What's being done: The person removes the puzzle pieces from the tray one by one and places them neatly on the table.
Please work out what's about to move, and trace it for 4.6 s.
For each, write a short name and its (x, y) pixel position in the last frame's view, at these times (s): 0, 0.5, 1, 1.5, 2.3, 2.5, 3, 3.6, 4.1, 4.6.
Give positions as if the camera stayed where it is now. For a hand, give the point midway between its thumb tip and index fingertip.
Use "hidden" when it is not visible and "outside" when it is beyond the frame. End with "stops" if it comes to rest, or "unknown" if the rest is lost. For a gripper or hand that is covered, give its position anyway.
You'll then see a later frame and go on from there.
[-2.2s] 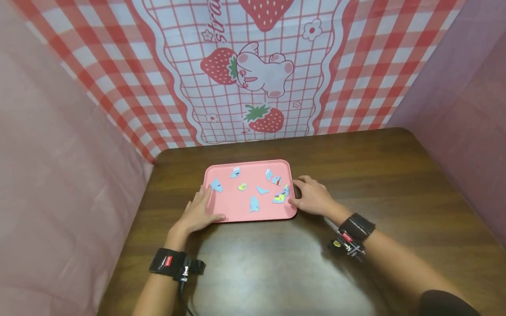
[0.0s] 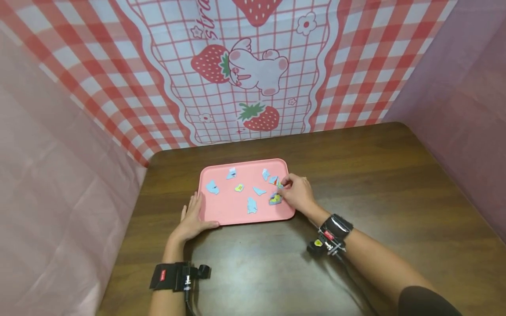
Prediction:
blue and yellow puzzle piece: (276, 197) (279, 191) (286, 181) (298, 171) stops
right hand: (285, 188) (287, 183) (294, 170) (307, 160) (307, 161) stops

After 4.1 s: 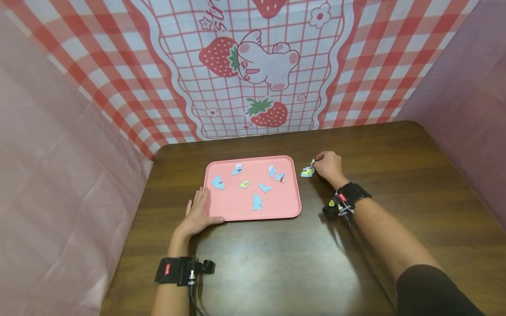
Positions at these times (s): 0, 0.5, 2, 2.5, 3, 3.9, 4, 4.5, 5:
right hand: (319, 162) (319, 159) (289, 167) (285, 173) (284, 175) (285, 176) (286, 177) (287, 177) (289, 179)

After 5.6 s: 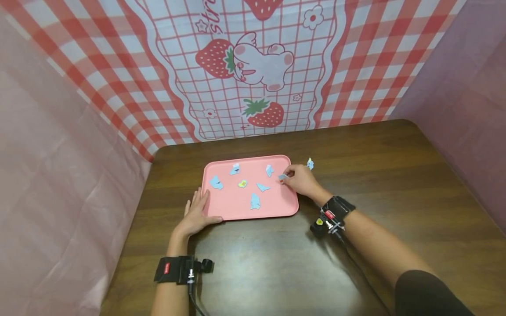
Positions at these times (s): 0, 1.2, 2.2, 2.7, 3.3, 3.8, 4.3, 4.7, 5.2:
blue puzzle piece with orange stripe: (283, 176) (287, 173) (294, 169) (301, 166) (311, 164) (321, 164) stops
right hand: (288, 178) (291, 175) (299, 171) (306, 167) (316, 164) (326, 164) stops

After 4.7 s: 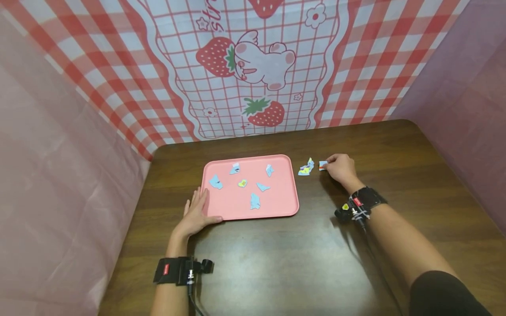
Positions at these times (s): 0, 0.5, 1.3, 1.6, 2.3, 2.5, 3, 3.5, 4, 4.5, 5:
right hand: (329, 164) (329, 163) (331, 165) (331, 161) (295, 163) (288, 164) (277, 165) (272, 170) stops

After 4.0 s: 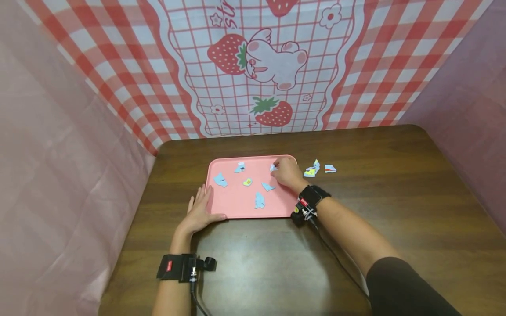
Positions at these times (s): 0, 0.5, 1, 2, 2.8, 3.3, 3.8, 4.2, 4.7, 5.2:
blue puzzle piece with white tip: (274, 169) (273, 169) (275, 172) (277, 172) (293, 167) (302, 164) (310, 163) (318, 163) (329, 164) (340, 164)
right hand: (277, 169) (278, 168) (281, 170) (283, 170) (298, 165) (307, 162) (316, 161) (324, 161) (335, 161) (346, 161)

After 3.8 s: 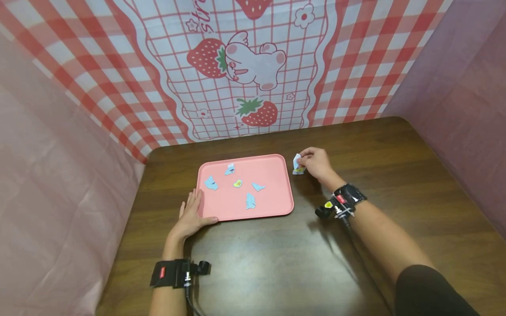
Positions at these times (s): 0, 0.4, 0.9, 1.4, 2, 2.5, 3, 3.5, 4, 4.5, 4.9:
blue puzzle piece with white tip: (296, 161) (304, 160) (315, 161) (326, 160) (331, 160) stops
right hand: (302, 158) (310, 158) (321, 158) (332, 157) (336, 158) (338, 158) (337, 159) (342, 155) (331, 155) (311, 160) (294, 168)

